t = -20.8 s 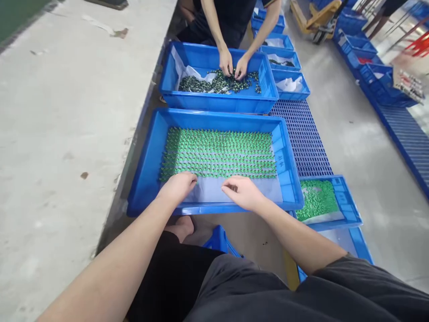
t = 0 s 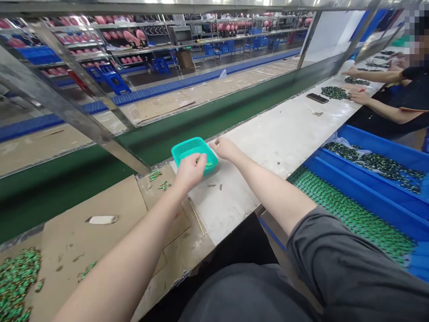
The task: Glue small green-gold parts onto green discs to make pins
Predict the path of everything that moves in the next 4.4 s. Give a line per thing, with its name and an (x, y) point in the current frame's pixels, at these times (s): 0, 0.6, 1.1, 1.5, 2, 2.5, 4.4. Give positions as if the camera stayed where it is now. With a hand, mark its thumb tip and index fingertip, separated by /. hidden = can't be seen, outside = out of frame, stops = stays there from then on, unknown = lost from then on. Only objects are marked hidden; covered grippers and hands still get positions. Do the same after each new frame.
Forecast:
handful of green discs: hidden (216, 190) (210, 194) (209, 192) (209, 192) (211, 193) (202, 196)
thin wooden stick: (197, 217) (197, 217) (197, 217) (197, 217) (197, 217) (197, 217) (189, 234)
right hand: (207, 146)/(212, 146) (230, 180)/(228, 186) (224, 208)/(227, 213) (206, 205)/(208, 206) (212, 206)/(212, 207) (212, 208)/(212, 210) (187, 226)/(189, 233)

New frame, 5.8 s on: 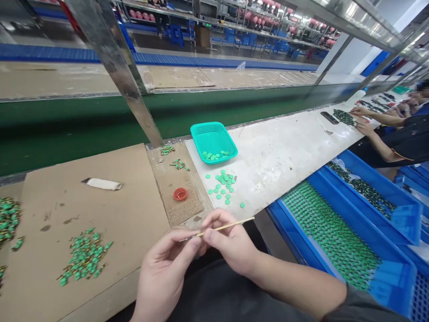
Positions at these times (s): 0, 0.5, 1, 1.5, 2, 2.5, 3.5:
thin wooden stick: (220, 228) (214, 203) (200, 249) (219, 185) (212, 176) (206, 183) (205, 179)
single green disc: hidden hidden (183, 233) (187, 230) (190, 232) (192, 233) (194, 234)
right hand: (206, 231)/(205, 232) (210, 194)/(209, 197) (187, 232)/(188, 234) (192, 182)/(188, 184) (178, 187)/(191, 194) (175, 190)/(187, 199) (173, 190)/(186, 199)

